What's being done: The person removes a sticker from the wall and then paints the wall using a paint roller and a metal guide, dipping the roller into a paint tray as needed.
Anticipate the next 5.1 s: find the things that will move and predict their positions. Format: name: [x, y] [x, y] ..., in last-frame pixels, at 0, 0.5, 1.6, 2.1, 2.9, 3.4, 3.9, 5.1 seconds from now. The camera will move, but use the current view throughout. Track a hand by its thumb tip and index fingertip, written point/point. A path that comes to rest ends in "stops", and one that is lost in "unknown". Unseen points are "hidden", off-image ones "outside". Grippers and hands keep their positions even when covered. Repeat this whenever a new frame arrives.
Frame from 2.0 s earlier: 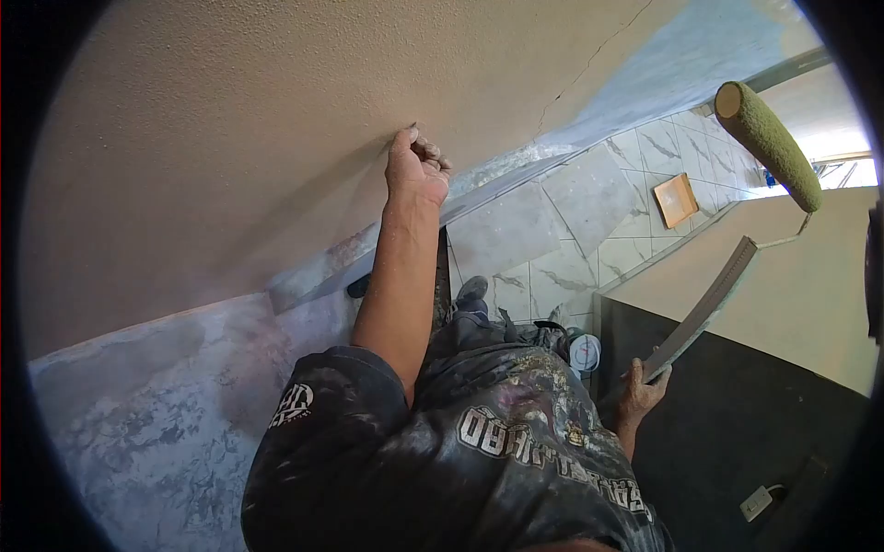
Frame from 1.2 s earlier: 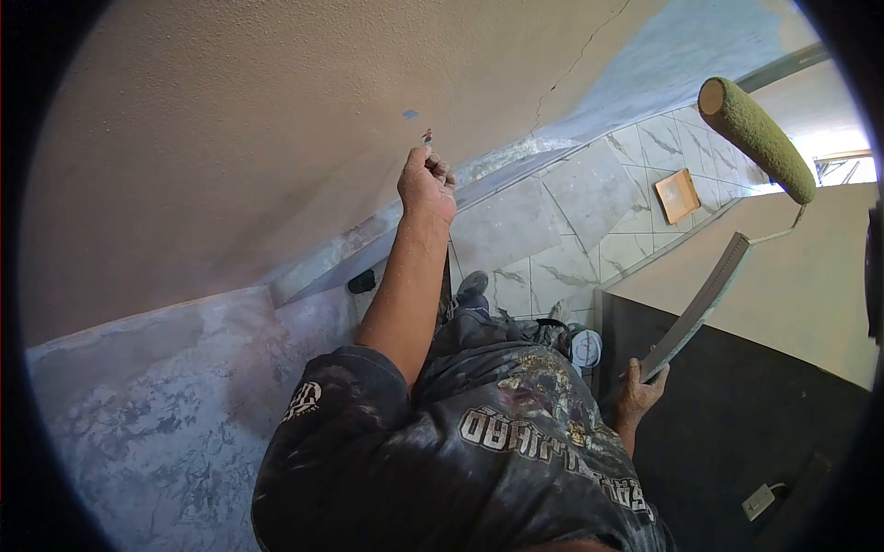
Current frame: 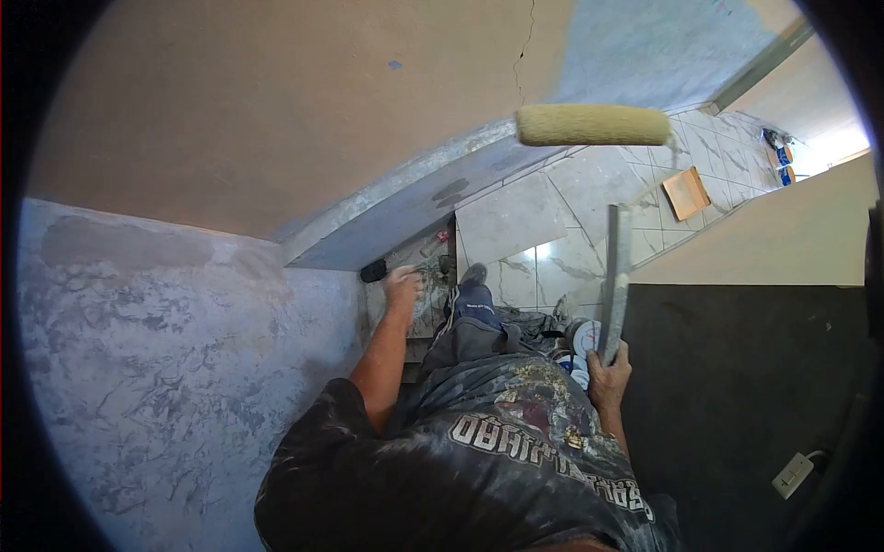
paint roller on metal pole: [617, 241] [495, 163] [490, 139] [492, 141] [487, 139] [489, 121] [488, 158] [487, 129]
left hand: [414, 275]/[416, 268] [516, 195]/[515, 196] [512, 157]/[509, 169] [512, 162]/[511, 172] [510, 162]/[506, 174] [513, 148]/[506, 158] [509, 177]/[508, 188] [513, 152]/[512, 164]
right hand: [594, 352]/[606, 342] [511, 255]/[524, 244] [501, 224]/[517, 213] [501, 227]/[518, 219] [494, 225]/[510, 220] [498, 218]/[514, 203] [505, 236]/[519, 229] [510, 218]/[524, 211]

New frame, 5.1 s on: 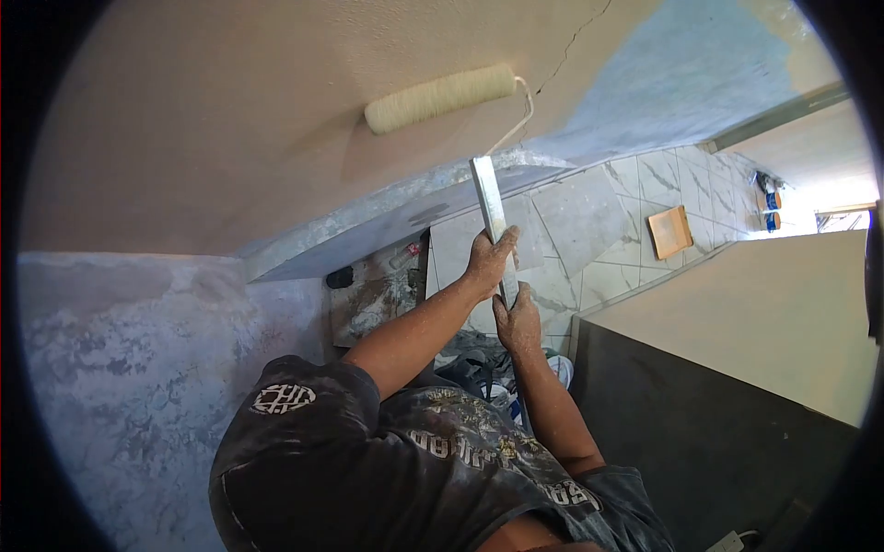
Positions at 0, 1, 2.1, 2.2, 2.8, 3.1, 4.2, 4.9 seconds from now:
paint roller on metal pole: [489, 190] [544, 230] [588, 155] [599, 131] hidden hidden hidden [280, 353]
left hand: [516, 229]/[512, 238] [562, 265]/[558, 269] [623, 201]/[616, 202] [638, 186]/[627, 185] [792, 32]/[767, 22] unknown
right hand: [500, 297]/[516, 289] [548, 331]/[572, 317] [609, 335]/[615, 322] [614, 327]/[619, 314] [686, 234]/[690, 218] [736, 160]/[731, 148] [534, 267]/[528, 233] [502, 292]/[513, 283]

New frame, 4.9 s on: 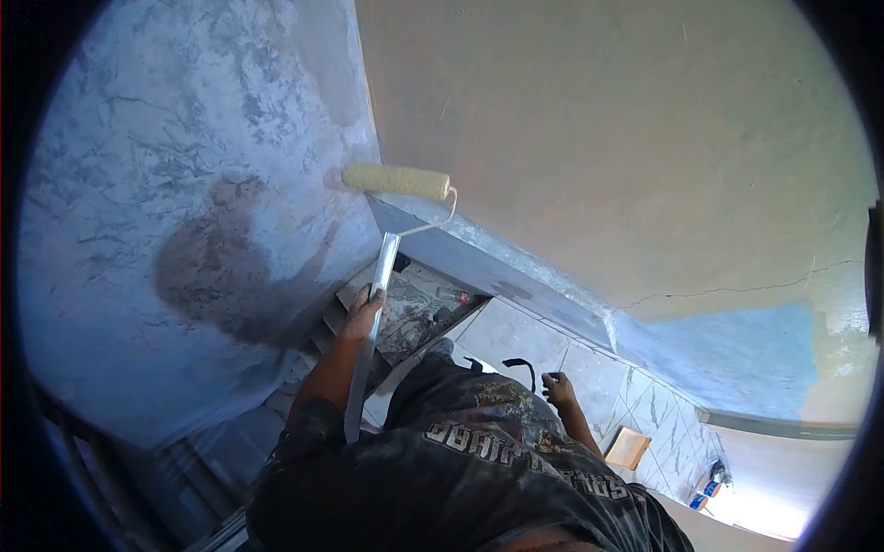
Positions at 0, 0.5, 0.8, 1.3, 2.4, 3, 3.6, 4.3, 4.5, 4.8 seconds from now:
paint roller on metal pole: [384, 264] [399, 225] [412, 204] [410, 104] hidden [499, 188] [672, 363] [743, 433] [752, 437] [763, 435]
left hand: [382, 290]/[385, 294] [391, 242]/[392, 254] [402, 221]/[404, 231] [398, 129]/[401, 148] unknown
right hand: [542, 376]/[548, 377] [561, 396]/[567, 401] [562, 397]/[569, 402] [544, 391]/[555, 394] [524, 357]/[524, 360] [512, 403]/[510, 409] [500, 451]/[499, 457] [534, 479]/[530, 481] [505, 474]/[498, 478] [538, 474]/[527, 477]

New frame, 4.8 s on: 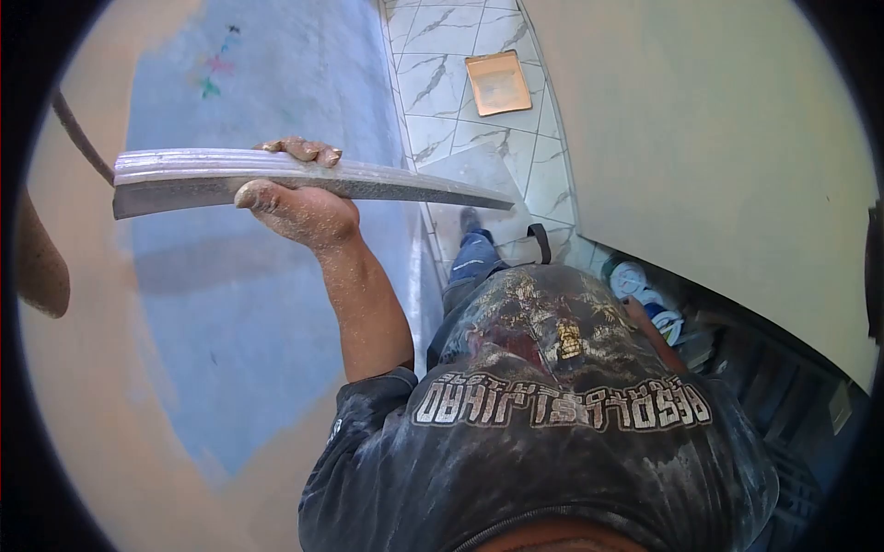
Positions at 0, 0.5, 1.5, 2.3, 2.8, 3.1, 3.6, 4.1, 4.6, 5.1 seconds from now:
paint roller on metal pole: [207, 177] [172, 58] [182, 86] [236, 100] [273, 41] [281, 21] outside [397, 8] [384, 52] [429, 95]
left hand: [235, 207]/[273, 146] [180, 72]/[224, 51] [200, 113]/[235, 55] [251, 128]/[288, 83] [289, 65]/[317, 30] [292, 42]/[319, 11] outside outside [362, 83]/[373, 84] [370, 103]/[391, 110]
right hand: [612, 301]/[620, 301] [570, 272]/[574, 275] [535, 258]/[541, 259] [547, 266]/[549, 269] [479, 214]/[479, 216] [473, 211]/[480, 211] [470, 187]/[468, 190] [424, 149]/[433, 154] [372, 180]/[363, 176] [383, 188]/[378, 190]

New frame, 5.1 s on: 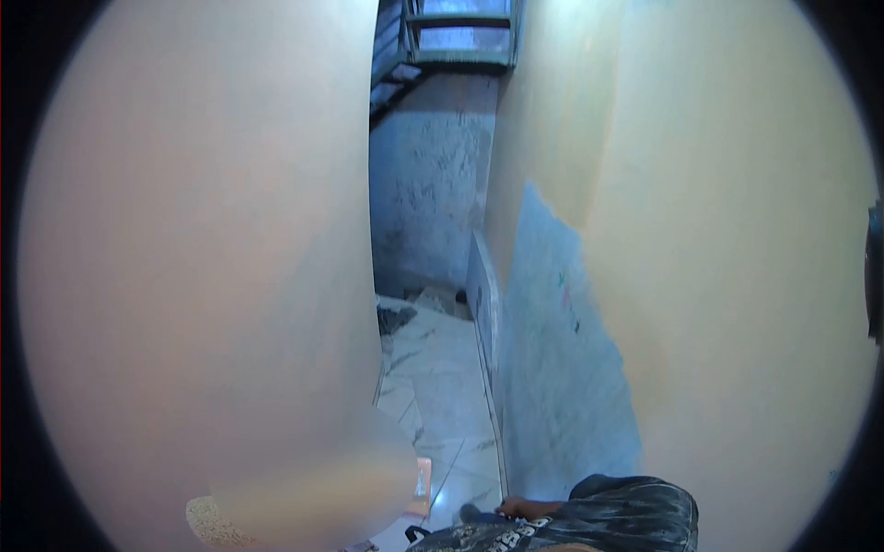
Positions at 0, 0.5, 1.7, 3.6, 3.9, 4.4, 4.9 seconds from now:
paint roller on metal pole: [297, 508] hidden [336, 532] outside outside outside outside
orange paint tray: [420, 486] [420, 486] [420, 486] [420, 486] [420, 486] [420, 486] outside

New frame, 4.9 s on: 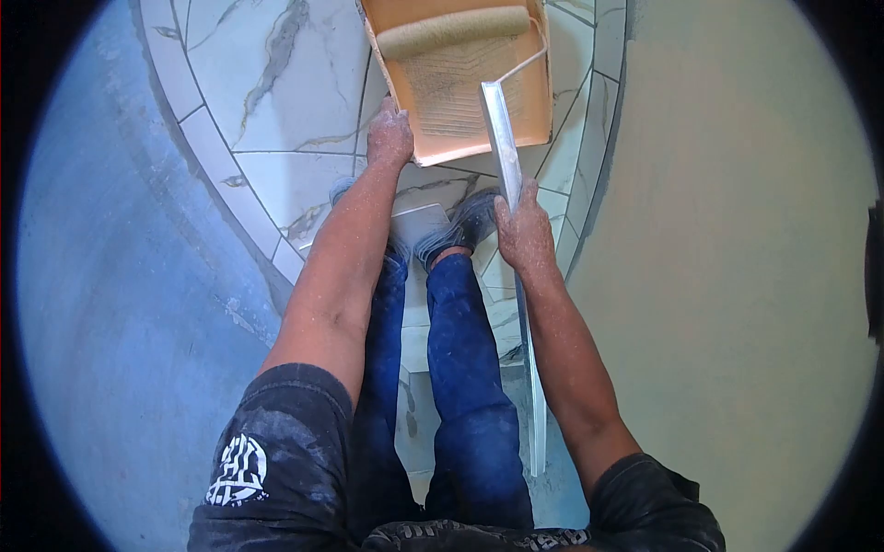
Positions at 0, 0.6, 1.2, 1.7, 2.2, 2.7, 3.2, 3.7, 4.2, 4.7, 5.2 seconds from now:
paint roller on metal pole: [500, 127] [488, 89] [500, 127] [489, 93] [507, 153] [535, 212] [534, 211] [532, 212] [522, 171] [499, 104] [505, 105]
orange paint tray: [460, 72] [461, 76] [463, 76] [462, 79] [470, 80] [471, 82] [475, 88] [476, 88] [471, 87] stops
left hand: [403, 114]/[394, 107] [402, 115]/[394, 106] [405, 110]/[404, 118] [404, 117]/[403, 119] [416, 117]/[415, 117] [399, 90]/[409, 94] [402, 90]/[409, 91] [403, 93]/[406, 93] [397, 114]/[418, 114] [420, 126]/[413, 115] [419, 125]/[416, 119]
right hand: [501, 203]/[525, 183] [488, 159]/[512, 144] [506, 207]/[529, 188] [494, 157]/[517, 145] [508, 231]/[530, 209] [540, 279]/[558, 255] [536, 275]/[553, 254] [536, 277]/[552, 256] [525, 242]/[544, 221] [507, 180]/[528, 159] [520, 179]/[541, 162]

